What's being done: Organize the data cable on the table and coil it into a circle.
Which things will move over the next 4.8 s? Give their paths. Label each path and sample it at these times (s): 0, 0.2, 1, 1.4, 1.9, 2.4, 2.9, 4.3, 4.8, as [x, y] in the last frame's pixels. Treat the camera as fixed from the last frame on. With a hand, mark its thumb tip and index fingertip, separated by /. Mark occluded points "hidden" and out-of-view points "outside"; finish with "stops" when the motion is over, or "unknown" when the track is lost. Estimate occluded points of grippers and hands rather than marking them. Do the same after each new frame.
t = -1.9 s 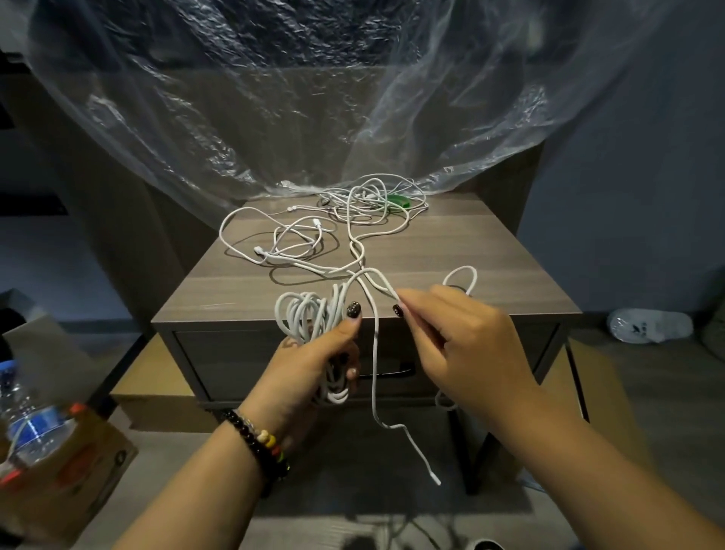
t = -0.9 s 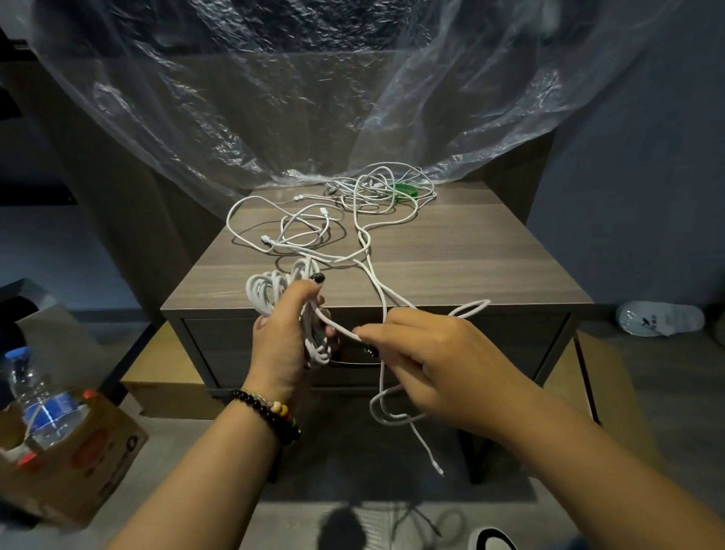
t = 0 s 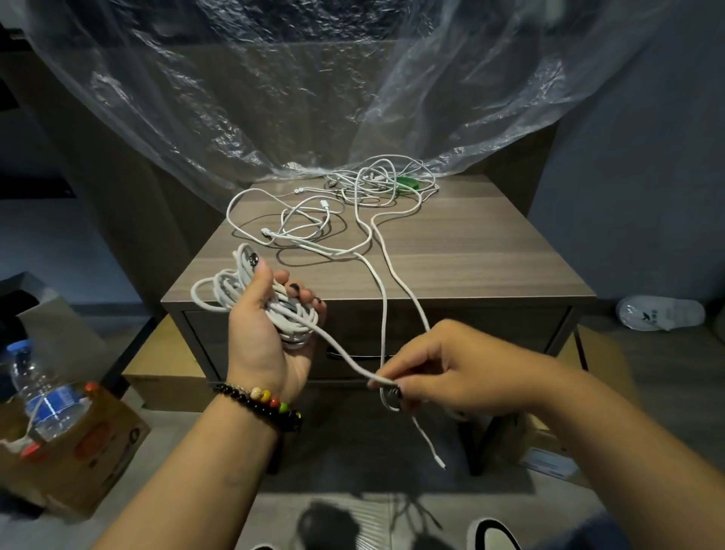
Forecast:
long white data cable: [272, 303] [250, 299] [345, 325] [341, 314] [305, 297] [362, 330] [283, 292] [324, 304] [338, 307]
left hand: [265, 255]/[287, 274] [236, 251]/[264, 270] [371, 300]/[385, 326] [382, 303]/[378, 317] [355, 304]/[345, 291] [408, 370]/[408, 350] [320, 272]/[314, 290] [363, 280]/[358, 297] [347, 262]/[371, 296]
right hand: [395, 381]/[370, 382] [374, 388]/[367, 407] [387, 330]/[386, 329] [419, 315]/[411, 314] [430, 301]/[424, 291] [418, 303]/[415, 305] [418, 304]/[415, 316] [408, 290]/[400, 279] [388, 328]/[384, 326]

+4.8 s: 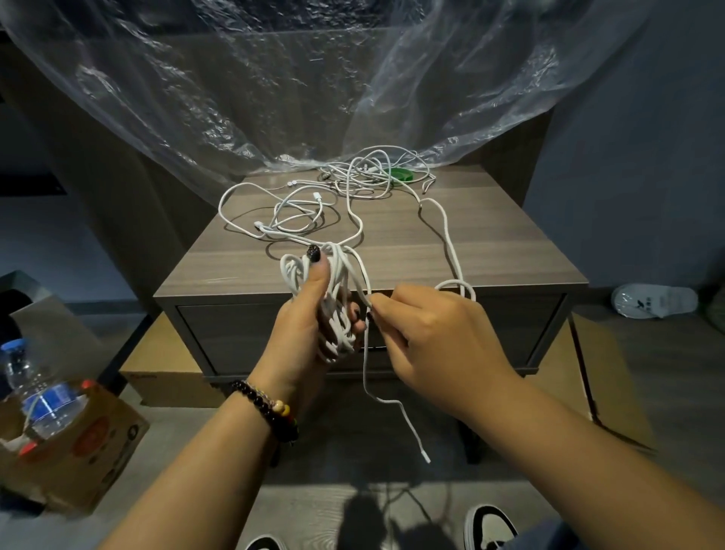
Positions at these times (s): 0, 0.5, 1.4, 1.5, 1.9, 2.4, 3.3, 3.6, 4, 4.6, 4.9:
long white data cable: [332, 297] [315, 286] [282, 296] [264, 292] [259, 293] [283, 295] [287, 290] [279, 294] [314, 306] [350, 324] [349, 315]
left hand: [339, 252]/[364, 286] [349, 271]/[348, 287] [294, 256]/[307, 271] [270, 250]/[284, 270] [257, 237]/[269, 262] [292, 249]/[306, 268] [321, 271]/[320, 279] [305, 256]/[311, 274] [340, 284]/[356, 305] [392, 343]/[412, 330] [390, 317]/[407, 311]
right hand: [382, 317]/[378, 316] [371, 360]/[367, 346] [372, 337]/[354, 315] [378, 322]/[365, 311] [394, 316]/[394, 327] [363, 353]/[361, 300] [410, 329]/[400, 335] [415, 318]/[392, 326] [409, 322]/[396, 316] [405, 282]/[405, 280] [402, 293]/[407, 288]

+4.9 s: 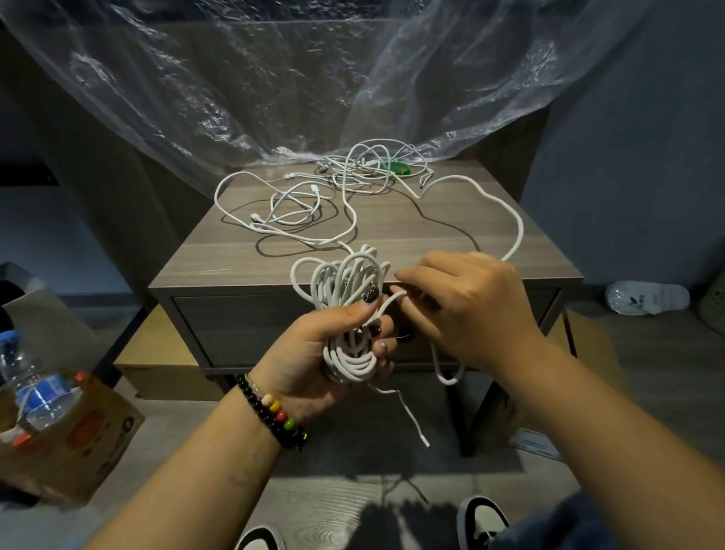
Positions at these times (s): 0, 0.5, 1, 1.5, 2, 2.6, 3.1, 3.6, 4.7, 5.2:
long white data cable: [346, 306] [332, 304] [285, 285] [230, 276] [364, 295] [314, 277] [297, 277] [307, 278] [307, 273] [325, 288]
left hand: [387, 307]/[404, 302] [375, 319]/[379, 316] [321, 274]/[319, 279] [262, 258]/[263, 256] [402, 321]/[405, 302] [355, 297]/[361, 304] [335, 273]/[359, 259] [345, 272]/[362, 280] [344, 299]/[361, 280] [359, 322]/[367, 303]
right hand: [399, 286]/[404, 280] [395, 283]/[419, 284] [383, 289]/[397, 294] [389, 301]/[407, 310] [395, 288]/[381, 234] [405, 270]/[394, 290] [393, 315]/[429, 340] [406, 262]/[412, 240] [421, 264]/[394, 251] [432, 233]/[440, 270]

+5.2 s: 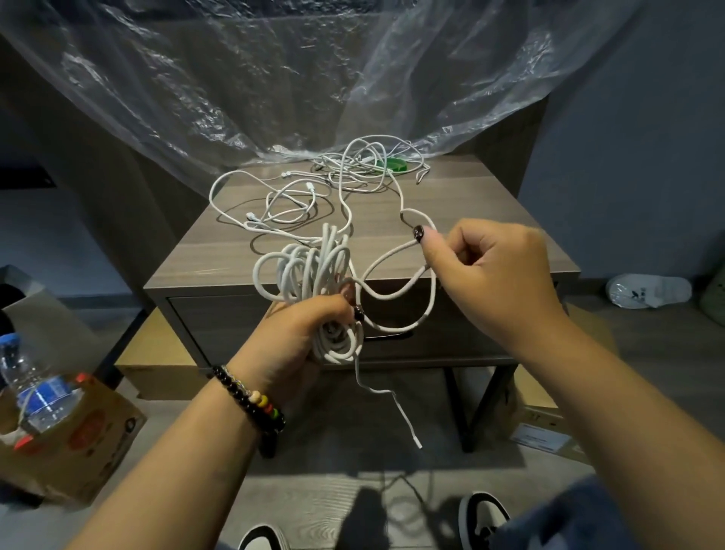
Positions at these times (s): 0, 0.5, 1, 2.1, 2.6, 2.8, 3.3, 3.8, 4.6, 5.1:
long white data cable: [317, 286] [311, 283] [309, 288] [309, 298] [304, 292] [296, 282] [306, 286] [339, 305] [359, 312] [360, 299]
left hand: [352, 320]/[360, 301] [342, 315]/[370, 288] [342, 321]/[370, 299] [351, 310]/[359, 306] [348, 297]/[376, 283] [347, 286]/[360, 276] [350, 284]/[358, 294] [393, 354]/[396, 321] [409, 369]/[404, 335] [400, 365]/[395, 338]
right hand: [424, 229]/[433, 266] [451, 248]/[414, 197] [387, 321]/[384, 286] [392, 271]/[391, 275] [376, 287]/[378, 290] [354, 317]/[362, 287] [392, 270]/[376, 258] [415, 243]/[404, 231] [389, 290]/[380, 292] [404, 269]/[402, 270]

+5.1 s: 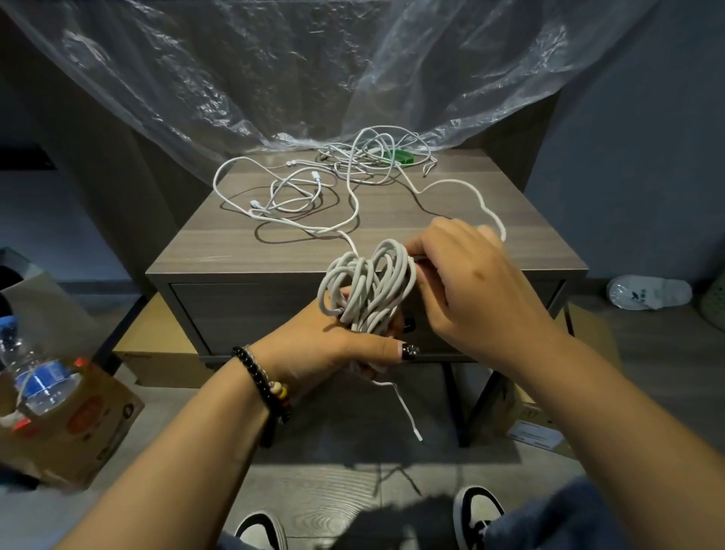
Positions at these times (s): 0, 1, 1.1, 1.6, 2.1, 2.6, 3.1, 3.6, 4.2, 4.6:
long white data cable: [368, 289] [304, 261] [301, 262] [296, 254] [258, 247] [192, 244] [284, 257] [351, 296] [359, 290] [383, 299]
left hand: [408, 357]/[402, 330] [370, 277]/[377, 245] [362, 280]/[384, 244] [355, 263]/[358, 259] [297, 226]/[301, 249] [229, 212]/[231, 236] [325, 248]/[316, 257] [404, 344]/[406, 302] [404, 334]/[395, 307] [404, 342]/[414, 331]
right hand: [414, 260]/[411, 261] [412, 259]/[396, 248] [402, 280]/[385, 270] [374, 284]/[376, 284] [362, 305]/[345, 296] [378, 335]/[356, 325] [388, 314]/[372, 301] [398, 287]/[393, 281] [414, 256]/[397, 238] [355, 299]/[374, 274]

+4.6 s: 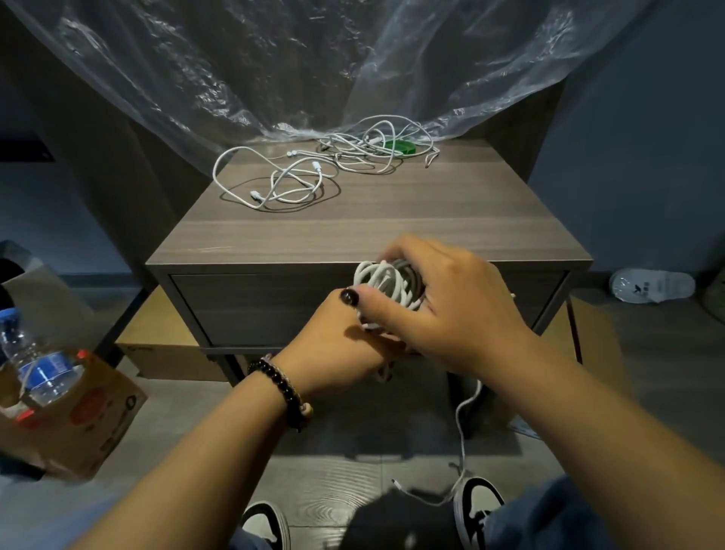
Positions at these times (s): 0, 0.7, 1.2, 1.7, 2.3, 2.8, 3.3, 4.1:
long white data cable: [385, 289] [352, 263] [314, 261] [311, 261] [253, 242] [218, 237] [312, 258] [341, 264]
left hand: [406, 333]/[417, 322] [394, 295]/[395, 274] [366, 276]/[374, 271] [370, 286]/[399, 258] [291, 222]/[298, 238] [244, 202]/[254, 227] [357, 247]/[346, 262] [378, 304]/[381, 286]
right hand: [357, 288]/[376, 264] [392, 239]/[383, 242] [418, 239]/[405, 242] [391, 265]/[383, 277] [395, 280]/[372, 293] [396, 299]/[387, 321] [419, 244]/[413, 245] [399, 251]/[401, 250]

